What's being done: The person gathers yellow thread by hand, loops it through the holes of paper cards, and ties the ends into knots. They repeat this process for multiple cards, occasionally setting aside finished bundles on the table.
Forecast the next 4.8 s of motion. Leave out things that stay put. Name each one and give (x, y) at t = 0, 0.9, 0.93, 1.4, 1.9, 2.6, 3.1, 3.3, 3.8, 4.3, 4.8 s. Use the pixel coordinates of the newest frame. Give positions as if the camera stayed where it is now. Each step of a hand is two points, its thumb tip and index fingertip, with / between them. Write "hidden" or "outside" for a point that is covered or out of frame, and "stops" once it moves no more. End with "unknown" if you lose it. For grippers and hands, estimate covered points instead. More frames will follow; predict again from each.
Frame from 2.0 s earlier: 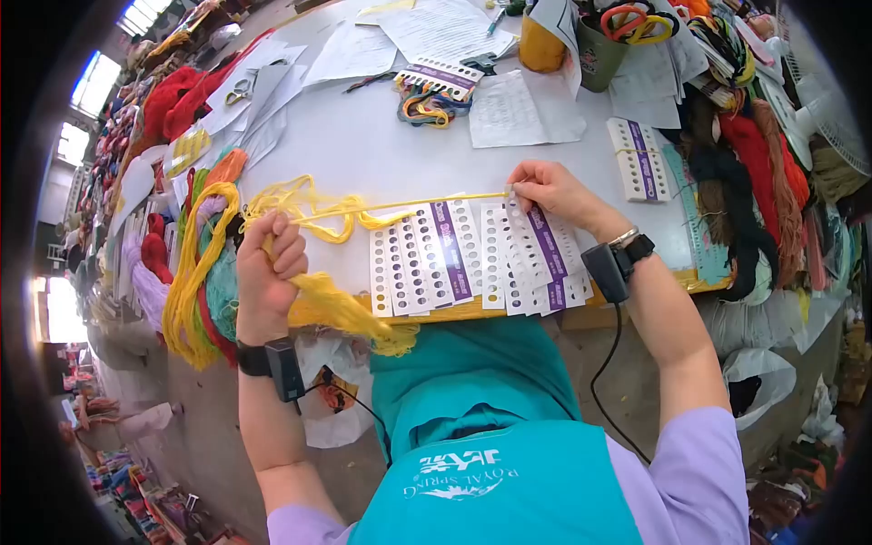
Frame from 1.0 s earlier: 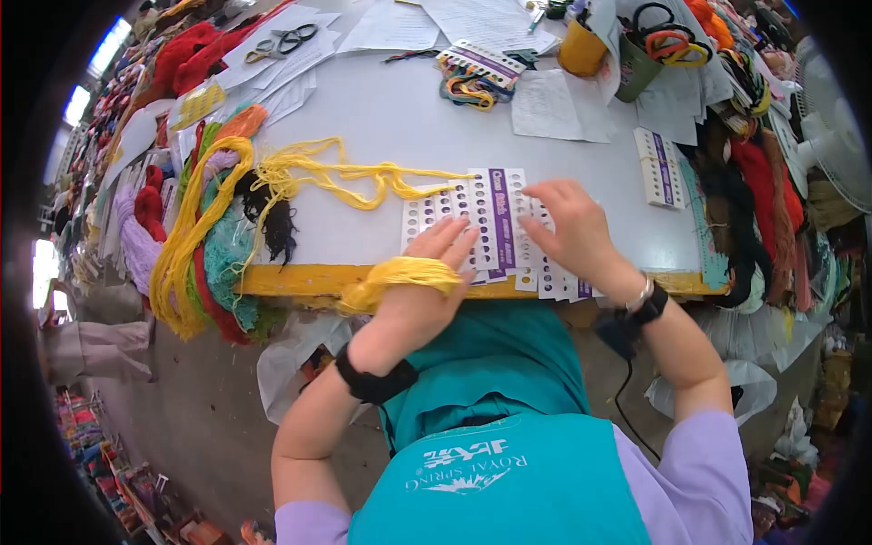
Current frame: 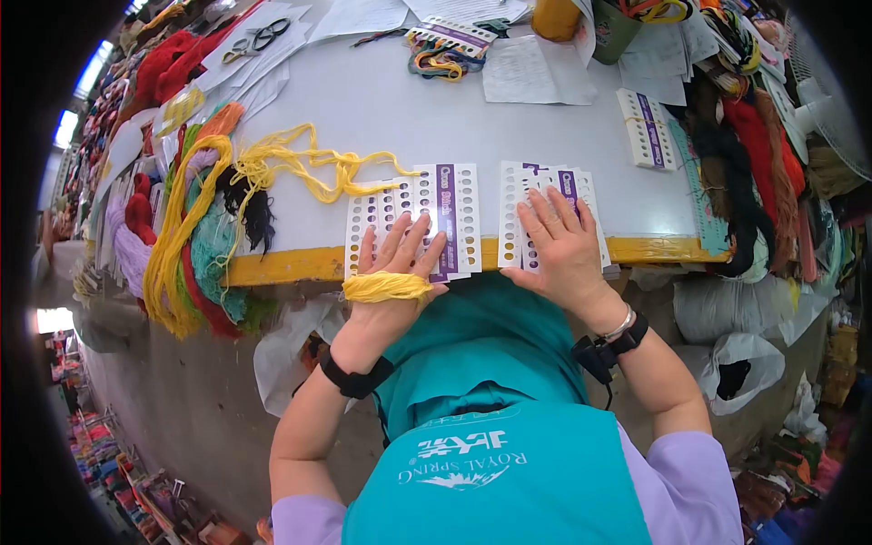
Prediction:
yellow thread bundle: (386, 286) (348, 287) (348, 285) (372, 311) (394, 291) (365, 310) (344, 336) (329, 318) (360, 292) (370, 282) (379, 271)
white and purple punched card: (447, 218) (436, 191) (436, 190) (427, 210) stops
left hand: (438, 283)/(441, 235) (385, 264)/(379, 229) (385, 263)/(378, 228) (341, 271)/(397, 241) (401, 259)/(438, 234) (350, 344)/(335, 301) (328, 320)/(384, 339) (284, 293)/(337, 258) (332, 265)/(379, 239) (342, 248)/(389, 230) (354, 234)/(398, 222)
right hand: (514, 269)/(527, 209) (410, 268)/(406, 217) (410, 268)/(405, 218) (408, 299)/(406, 289) (435, 308)/(435, 287) (380, 319)/(379, 301) (328, 290)/(328, 268) (371, 273)/(371, 265) (399, 342)/(384, 323) (407, 362)/(388, 352) (371, 407)/(360, 413)

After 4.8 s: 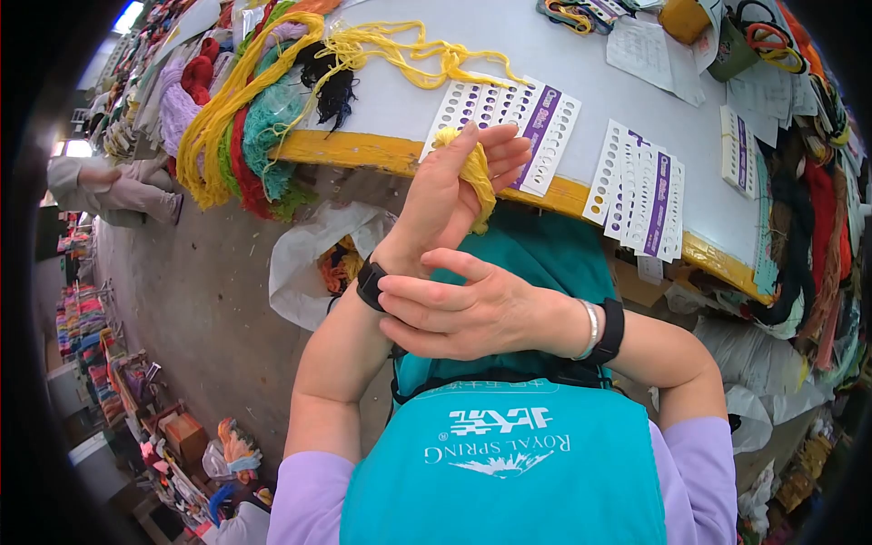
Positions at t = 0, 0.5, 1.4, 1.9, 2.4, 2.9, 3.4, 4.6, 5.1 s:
yellow thread bundle: (474, 170) (493, 157) (477, 161) (502, 161) (548, 179) (472, 179) (533, 216) (501, 183) (518, 164)
left hand: (464, 122)/(510, 128) (521, 183)/(507, 179) (499, 153)/(525, 167) (536, 160)/(545, 178) (559, 213)/(529, 201) (474, 142)/(513, 139) (531, 176)/(570, 183) (540, 202)/(539, 172) (552, 187)/(550, 158)
right hand: (418, 317)/(403, 321) (416, 319)/(409, 322) (487, 277)/(467, 244) (438, 315)/(426, 310) (431, 304)/(417, 302) (500, 252)/(500, 215) (561, 213)/(555, 211) (554, 216)/(549, 220) (475, 321)/(456, 312)

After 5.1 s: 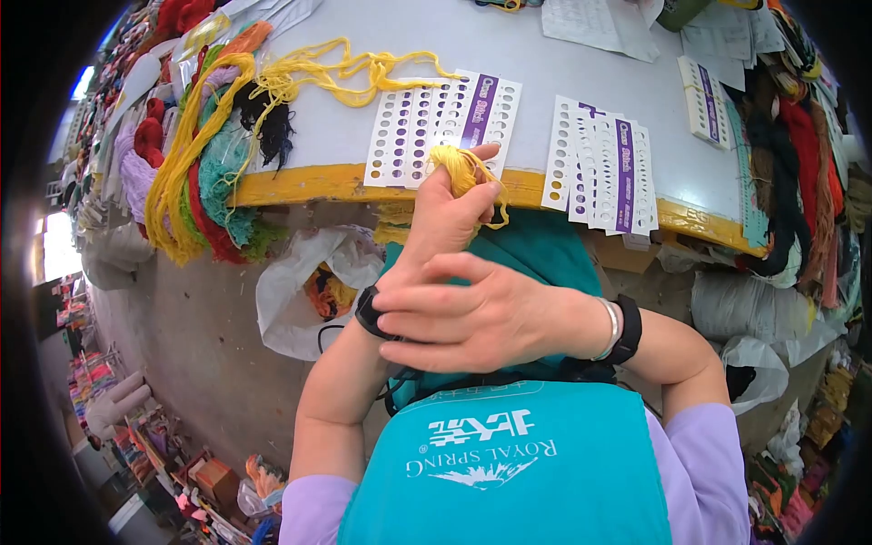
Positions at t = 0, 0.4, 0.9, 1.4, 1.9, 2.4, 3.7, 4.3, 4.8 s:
yellow thread bundle: (458, 168) (449, 180) (432, 181) (435, 183) (439, 183) (435, 188) (432, 185) (432, 188) (386, 222)
left hand: (497, 185)/(493, 153) (476, 173)/(483, 151) (476, 186)/(480, 155) (483, 191)/(486, 162) (489, 193)/(485, 162) (473, 196)/(481, 167) (476, 200)/(477, 163) (456, 198)/(471, 214) (227, 213)/(234, 223)
right hand: (433, 345)/(411, 341) (424, 352)/(407, 353) (510, 218)/(515, 190) (522, 194)/(518, 198) (509, 208)/(503, 205) (523, 199)/(515, 200) (517, 194)/(511, 198) (513, 199)/(507, 209) (724, 86)/(721, 97)

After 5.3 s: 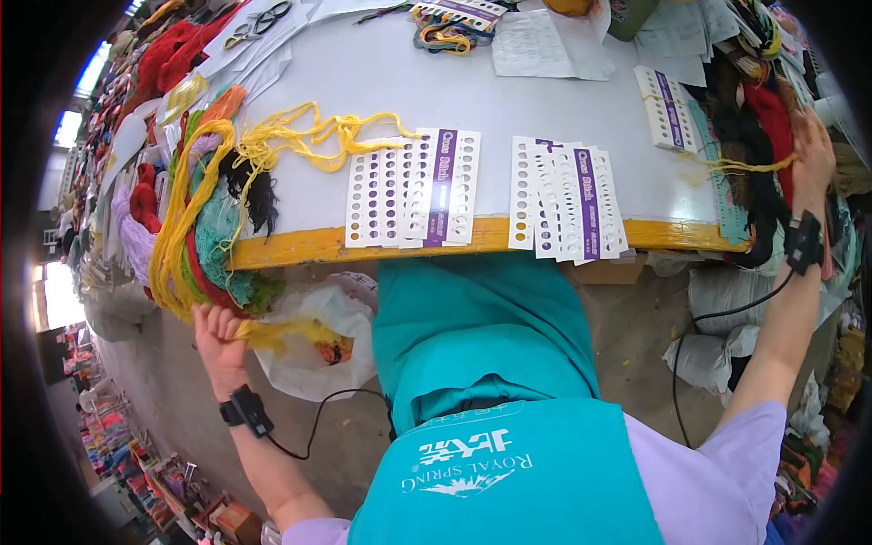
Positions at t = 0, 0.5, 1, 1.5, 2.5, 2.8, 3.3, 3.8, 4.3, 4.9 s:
yellow thread bundle: (289, 332) (461, 177) (453, 151) (466, 141) (477, 142) (476, 141) (355, 238) (257, 207) (421, 195) (360, 190)
white and purple punched card: hidden hidden (528, 194) (537, 199) (546, 208) (545, 212) (546, 215) (543, 182) (506, 186) (447, 146)
yellow thread strand: (743, 165) (663, 158) (662, 158) (662, 157) (658, 158) (656, 159) (423, 166) (412, 138) (397, 150) (357, 124)
left hand: (194, 304)/(204, 311) (519, 174)/(522, 168) (502, 137)/(510, 145) (520, 147)/(524, 142) (518, 156)/(521, 162) (525, 160)/(528, 164) (317, 159)/(309, 183) (285, 184)/(300, 179) (479, 205)/(476, 206) (386, 168)/(399, 160)
right hand: (805, 114)/(800, 103) (536, 191)/(517, 151) (540, 135)/(538, 137) (538, 142)/(539, 144) (519, 147)/(530, 143) (526, 139)/(525, 140) (528, 150)/(527, 156) (528, 119)/(527, 123) (503, 116)/(499, 119) (525, 176)/(523, 143)

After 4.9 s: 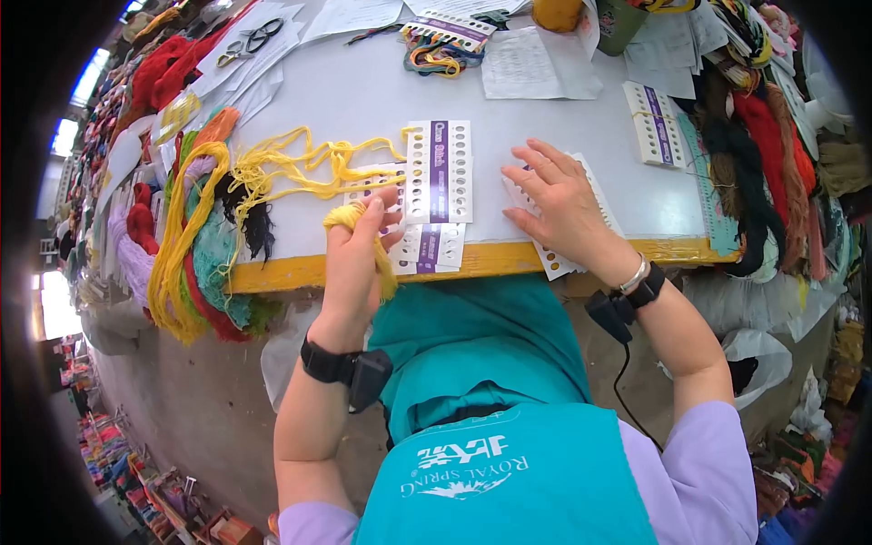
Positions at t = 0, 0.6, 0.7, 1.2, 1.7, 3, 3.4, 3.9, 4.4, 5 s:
yellow thread bundle: (354, 221) (414, 273) (414, 274) (403, 261) (404, 257) (371, 296) (355, 335) (351, 329) (462, 274) (473, 300)
yellow thread strand: hidden hidden hidden hidden hidden (507, 276) (627, 290) (591, 276) (518, 250) (522, 295)
left hand: (380, 200)/(392, 189) (418, 244)/(459, 236) (418, 242)/(452, 229) (454, 268)/(447, 224) (442, 266)/(447, 225) (275, 261)/(291, 260) (198, 325)/(209, 322) (291, 274)/(312, 239) (461, 230)/(500, 214) (494, 275)/(528, 267)
right hand: (514, 203)/(512, 170) (461, 263)/(457, 266) (475, 261)/(469, 264) (472, 268)/(469, 270) (477, 260)/(474, 260) (617, 199)/(609, 220) (746, 229)/(741, 226) (720, 173)/(712, 163) (523, 257)/(516, 257) (530, 291)/(515, 294)

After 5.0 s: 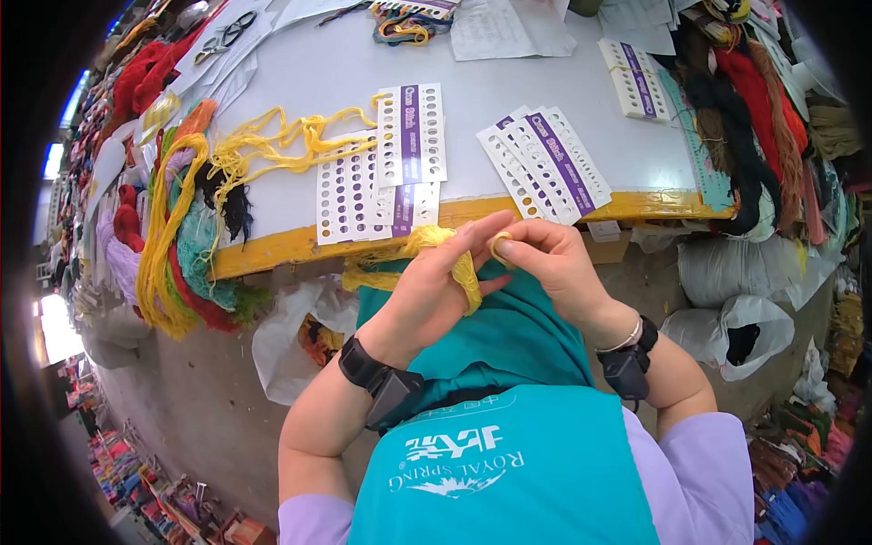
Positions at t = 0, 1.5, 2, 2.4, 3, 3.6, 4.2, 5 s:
yellow thread bundle: (447, 255) (420, 245) (422, 265) (424, 267) (393, 265) (250, 305) (288, 243) (314, 197)
yellow thread strand: (499, 245) (476, 246) (487, 271) (458, 252) (475, 265) (687, 237) (631, 251) (410, 301)
left hand: (466, 224)/(505, 218) (464, 253)/(469, 249) (415, 218)/(452, 207) (417, 226)/(461, 215) (417, 241)/(444, 246) (166, 308)/(172, 304) (256, 193)/(287, 139) (361, 154)/(385, 159)
right hand: (506, 240)/(491, 245) (493, 242)/(485, 248) (481, 227)/(471, 240) (441, 267)/(441, 265) (487, 282)/(489, 287) (762, 235)/(762, 239) (676, 66)/(671, 76) (386, 338)/(380, 300)

